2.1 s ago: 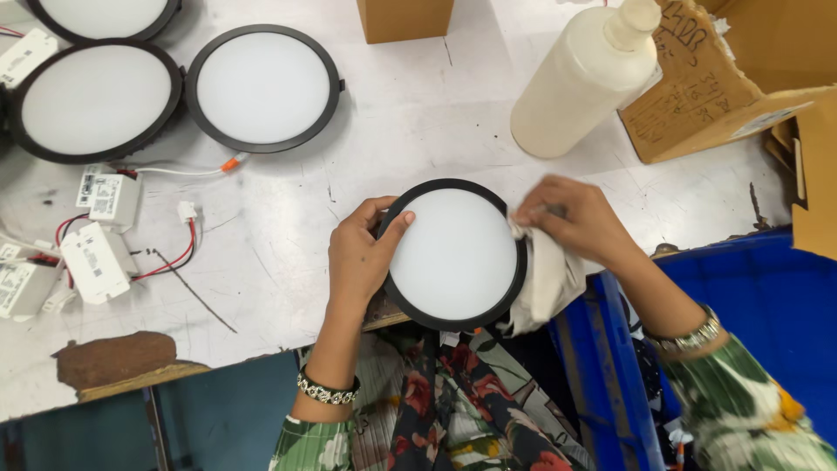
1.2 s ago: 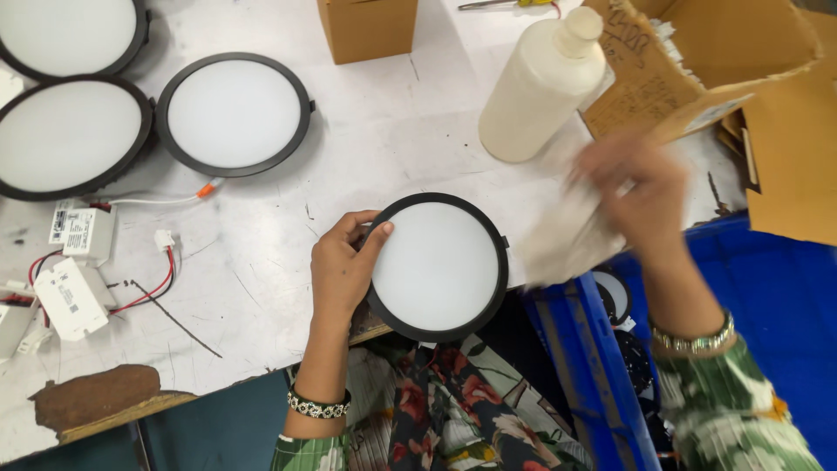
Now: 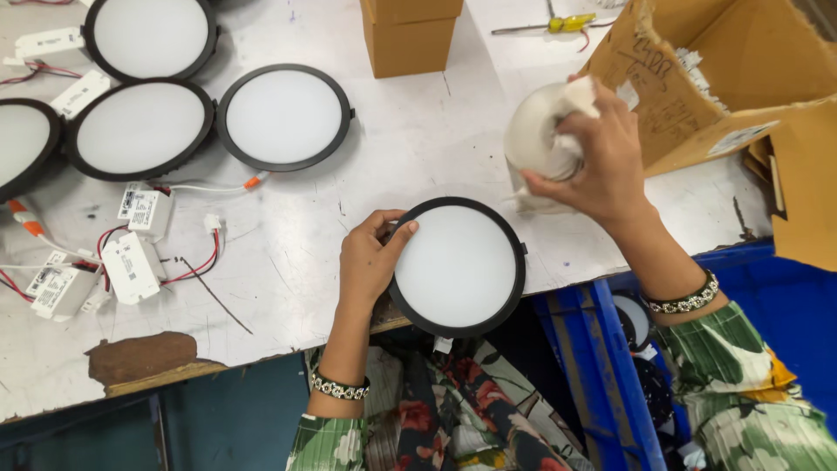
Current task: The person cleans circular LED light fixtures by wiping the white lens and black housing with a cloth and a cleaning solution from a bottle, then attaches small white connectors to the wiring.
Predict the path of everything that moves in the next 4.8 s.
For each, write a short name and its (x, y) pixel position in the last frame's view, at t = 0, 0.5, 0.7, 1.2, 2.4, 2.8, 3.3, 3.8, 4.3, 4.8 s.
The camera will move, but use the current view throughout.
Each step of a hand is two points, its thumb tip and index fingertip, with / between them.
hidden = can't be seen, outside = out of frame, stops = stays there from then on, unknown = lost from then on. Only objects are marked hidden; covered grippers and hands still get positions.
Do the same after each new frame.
off-white cloth: (556, 144) (581, 122) (552, 189) (559, 237) (540, 226) (510, 222) (531, 239) (537, 243) (535, 242) (517, 226)
right hand: (537, 170)/(569, 135) (623, 86)/(616, 65) (584, 168)/(577, 157) (571, 196)/(561, 192) (537, 207)/(536, 200) (495, 214)/(492, 209) (527, 244)/(521, 238) (531, 239)/(523, 233) (528, 240)/(519, 236) (514, 225)/(507, 223)

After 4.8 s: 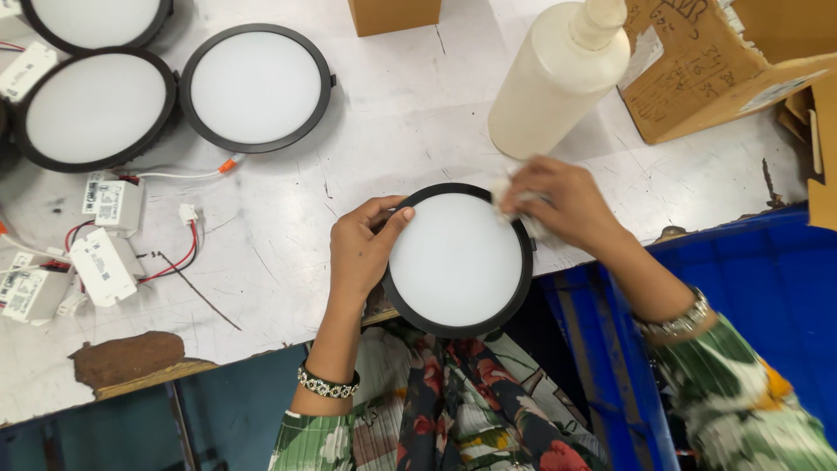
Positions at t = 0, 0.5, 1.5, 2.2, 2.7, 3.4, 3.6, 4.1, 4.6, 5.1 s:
round black LED light fixture: (456, 259) (454, 259) (457, 263) (458, 262) (456, 261) (448, 259) (449, 262) (457, 262) (458, 278) (308, 391)
off-white cloth: (517, 207) (442, 182) (488, 191) (585, 256) (561, 259) (536, 282) (506, 278) (506, 299) (568, 287) (570, 296)
white LED driver box with wires: hidden hidden hidden hidden hidden hidden hidden hidden (426, 349) outside
left hand: (410, 210)/(403, 199) (405, 213)/(398, 202) (408, 212)/(400, 202) (411, 215)/(404, 206) (411, 215)/(405, 205) (399, 209)/(403, 202) (401, 211)/(405, 205) (407, 207)/(409, 201) (444, 240)/(420, 229) (239, 323)/(290, 296)
right hand: (513, 206)/(505, 204) (439, 182)/(435, 183) (485, 189)/(479, 186) (594, 235)/(599, 222) (558, 239)/(551, 220) (469, 306)/(446, 302) (509, 274)/(485, 272) (521, 292)/(494, 290) (595, 240)/(595, 226) (605, 233)/(603, 225)

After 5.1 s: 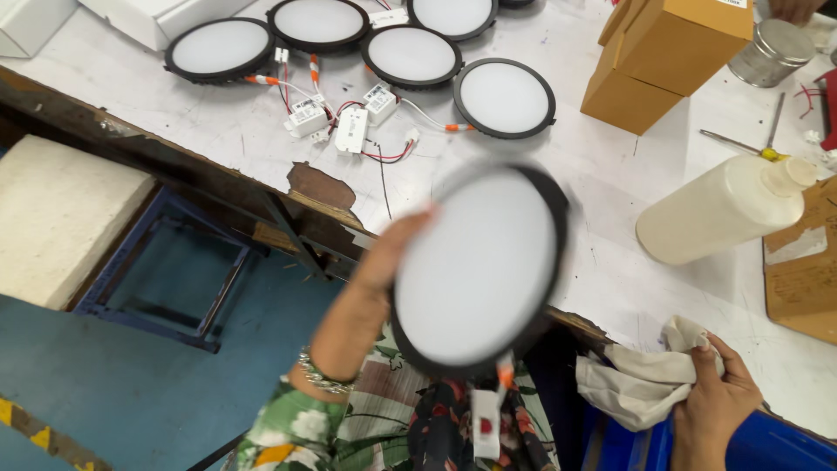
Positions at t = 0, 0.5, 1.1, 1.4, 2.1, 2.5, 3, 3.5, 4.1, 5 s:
round black LED light fixture: (476, 268) (286, 33) (525, 149) (588, 143) (618, 139) stops
off-white cloth: (641, 377) (633, 371) (667, 322) (687, 307) (747, 275) stops
open cardboard box of connectors: (803, 262) (803, 262) (803, 262) (803, 262) (803, 262) outside outside outside stops
white LED driver box with wires: (485, 423) (333, 126) (499, 227) (579, 277) (646, 280) stops
left hand: (433, 208)/(460, 219) (235, 62)/(263, 64) (457, 120)/(466, 131) (524, 138)/(519, 149) (534, 250)/(524, 210) (523, 255)/(509, 215) (538, 248)/(532, 224) (546, 251)/(543, 230) stops
right hand: (699, 344)/(700, 339) (685, 332)/(685, 326) (720, 286)/(723, 273) (724, 264)/(746, 258) outside outside outside (810, 277)/(816, 245) (804, 289)/(797, 270) (790, 305)/(779, 276)

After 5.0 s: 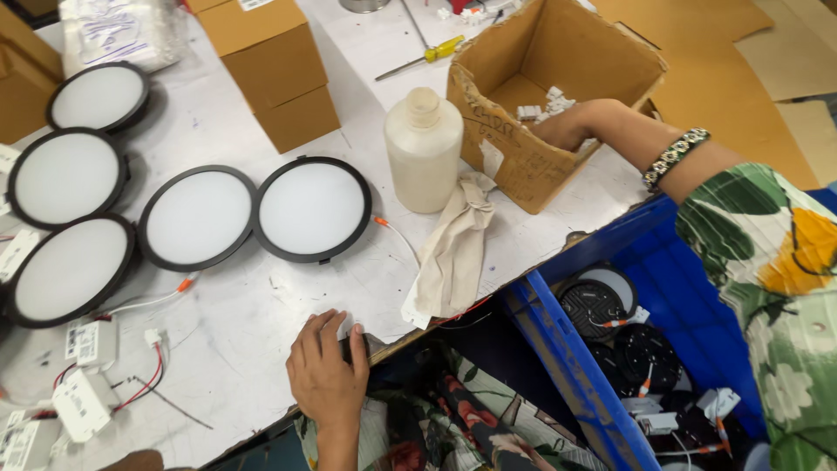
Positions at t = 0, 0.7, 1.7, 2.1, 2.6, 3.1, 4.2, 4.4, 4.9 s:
off-white cloth: (452, 249) (452, 249) (452, 249) (452, 249) (452, 249) (543, 61) hidden hidden hidden
white LED driver box with wires: (416, 309) (416, 309) (416, 309) (416, 309) (416, 309) (416, 309) (416, 309) (416, 309) (408, 283)
small white wire connector: hidden hidden hidden hidden hidden hidden (526, 172) (519, 196) (482, 283)
handful of small white connectors: hidden (512, 110) (494, 160) (485, 180) stops
left hand: (353, 328)/(340, 318) (346, 329)/(332, 323) (357, 329)/(343, 324) (355, 328)/(340, 322) (355, 328)/(342, 322) (351, 329)/(337, 323) (431, 348)/(422, 335) (466, 326)/(454, 290) (443, 312)/(435, 305)
right hand: (535, 170)/(515, 153) (508, 127)/(504, 112) (498, 180)/(486, 168) (530, 120)/(504, 115) (534, 95)/(529, 92) (600, 71)/(608, 44) (532, 162)/(524, 162) (529, 186)/(519, 184) (484, 288)/(476, 274)

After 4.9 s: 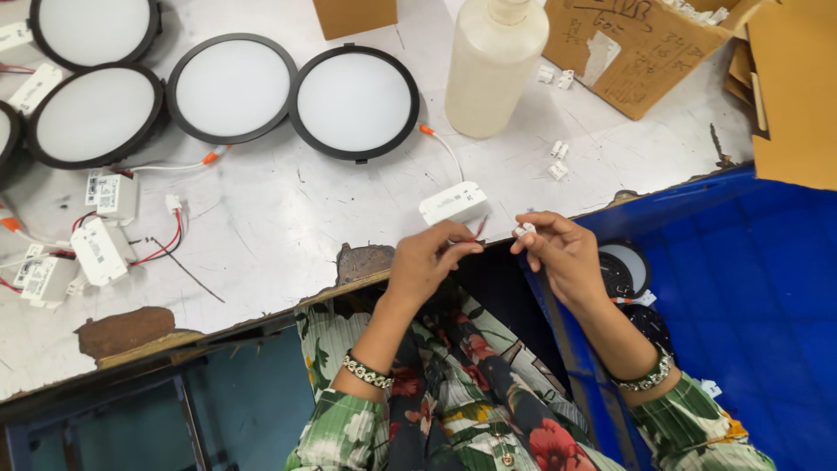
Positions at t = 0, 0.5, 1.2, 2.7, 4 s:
small white wire connector: (524, 230) (517, 239) (524, 234) (525, 238) (506, 248)
left hand: (476, 247)/(469, 239) (489, 269)/(482, 243) (480, 262)/(479, 254) stops
right hand: (525, 236)/(519, 220) (515, 246)/(513, 229) (520, 243)/(518, 228) (527, 238)/(529, 227) (499, 259)/(496, 242)

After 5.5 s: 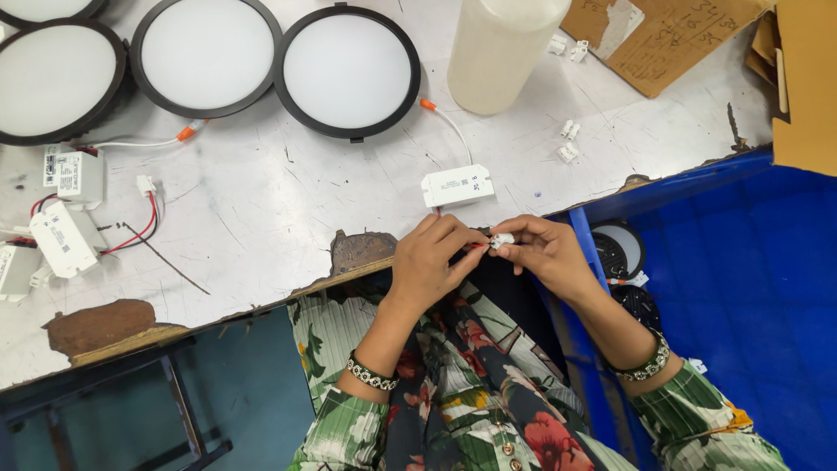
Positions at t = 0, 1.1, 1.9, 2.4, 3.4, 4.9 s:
round black LED light fixture: (347, 72) (347, 72) (347, 72) (347, 72) (347, 72) (341, 54)
left hand: (481, 249)/(480, 240) (483, 254)/(480, 244) (478, 248)/(475, 241) (478, 243)/(472, 239) (479, 250)/(472, 244) (317, 88)/(284, 90)
right hand: (501, 248)/(494, 231) (496, 248)/(490, 231) (507, 236)/(496, 226) (502, 240)/(492, 230) (494, 249)/(487, 236) (475, 264)/(474, 223)

